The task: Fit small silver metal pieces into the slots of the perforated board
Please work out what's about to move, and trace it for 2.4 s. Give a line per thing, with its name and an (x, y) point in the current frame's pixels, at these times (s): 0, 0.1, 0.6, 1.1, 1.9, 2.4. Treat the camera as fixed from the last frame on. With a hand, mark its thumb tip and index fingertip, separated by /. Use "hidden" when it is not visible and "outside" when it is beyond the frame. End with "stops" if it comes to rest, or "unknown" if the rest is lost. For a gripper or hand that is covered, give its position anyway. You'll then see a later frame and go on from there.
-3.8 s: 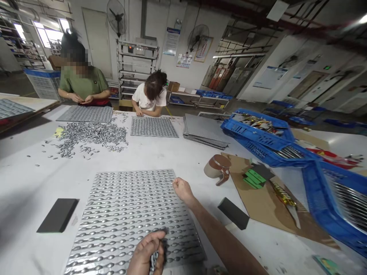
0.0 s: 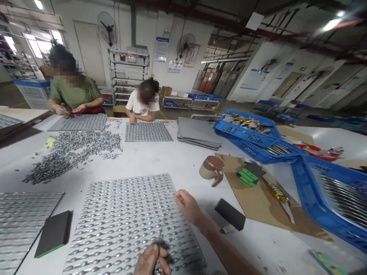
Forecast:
handful of small silver metal pieces: hidden hidden hidden (155, 271) outside outside
right hand: (176, 199)/(177, 202) (176, 195)/(176, 196) (169, 192)/(171, 198) (171, 191)/(173, 194) (159, 265)/outside (166, 255)/(163, 259)

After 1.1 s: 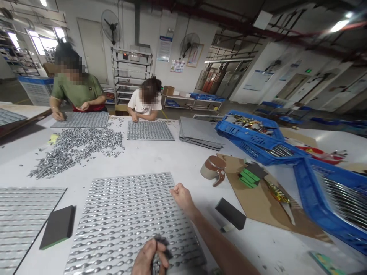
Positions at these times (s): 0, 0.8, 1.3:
handful of small silver metal pieces: (156, 264) outside (157, 269)
right hand: (172, 189)/(175, 192) (160, 259)/(163, 270) (167, 249)/(165, 254)

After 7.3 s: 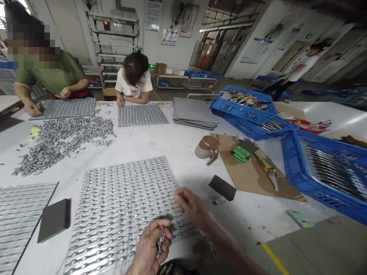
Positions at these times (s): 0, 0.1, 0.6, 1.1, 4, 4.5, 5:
left hand: (165, 222)/(167, 224) (165, 223)/(168, 223) (161, 219)/(165, 227) (156, 216)/(164, 221) unknown
right hand: (176, 198)/(174, 200) (177, 187)/(174, 187) (172, 182)/(173, 184) (160, 234)/(159, 243) (165, 236)/(164, 242) (175, 190)/(172, 194) (175, 191)/(173, 196)

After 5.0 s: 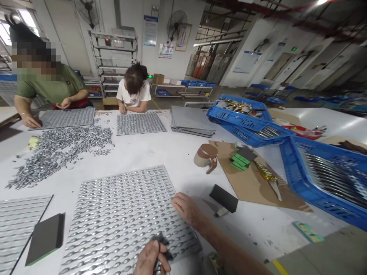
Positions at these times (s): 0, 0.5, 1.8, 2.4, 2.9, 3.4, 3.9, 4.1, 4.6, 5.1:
right hand: (175, 203)/(173, 208) (176, 202)/(175, 207) (155, 271)/(157, 274) (161, 267)/(161, 268) (180, 205)/(177, 209) (179, 211)/(171, 211) (176, 205)/(176, 212) (176, 205)/(176, 210) (176, 202)/(175, 207) (174, 199)/(175, 207)

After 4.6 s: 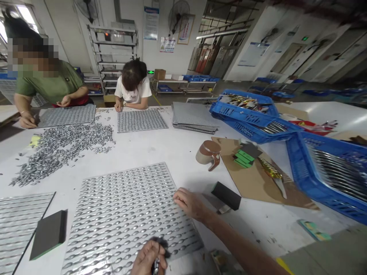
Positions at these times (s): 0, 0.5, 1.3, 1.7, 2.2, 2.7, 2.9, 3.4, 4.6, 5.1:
handful of small silver metal pieces: (155, 266) (157, 266) (155, 252) (168, 270) (164, 266) (160, 262) (161, 269) (163, 271) (162, 268) outside
left hand: (156, 240)/(164, 253) (156, 237)/(164, 252) (155, 233)/(160, 235) (169, 240)/(171, 254) (172, 252)/(171, 257) (157, 232)/(169, 244) (157, 233)/(168, 245) (168, 243)/(166, 259) (167, 243)/(164, 254) (161, 240)/(168, 247)
right hand: (177, 199)/(176, 204) (175, 196)/(176, 204) (163, 261)/(165, 272) (178, 247)/(179, 255) (178, 207)/(180, 213) (177, 218)/(178, 220) (166, 260)/(165, 266) (174, 259)/(173, 266) (181, 210)/(182, 211) (170, 262)/(168, 269)

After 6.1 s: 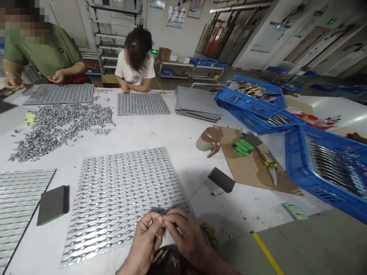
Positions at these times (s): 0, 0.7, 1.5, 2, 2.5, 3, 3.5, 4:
handful of small silver metal pieces: (155, 239) (156, 235) (157, 239) (159, 235) (156, 237) (156, 235) (160, 234) (163, 232)
right hand: (169, 220)/(165, 223) (178, 195)/(178, 198) (167, 225)/(169, 231) (175, 209)/(176, 218) (180, 197)/(181, 203) (180, 197)/(181, 196) (171, 234)/(171, 244) (180, 219)/(180, 227)

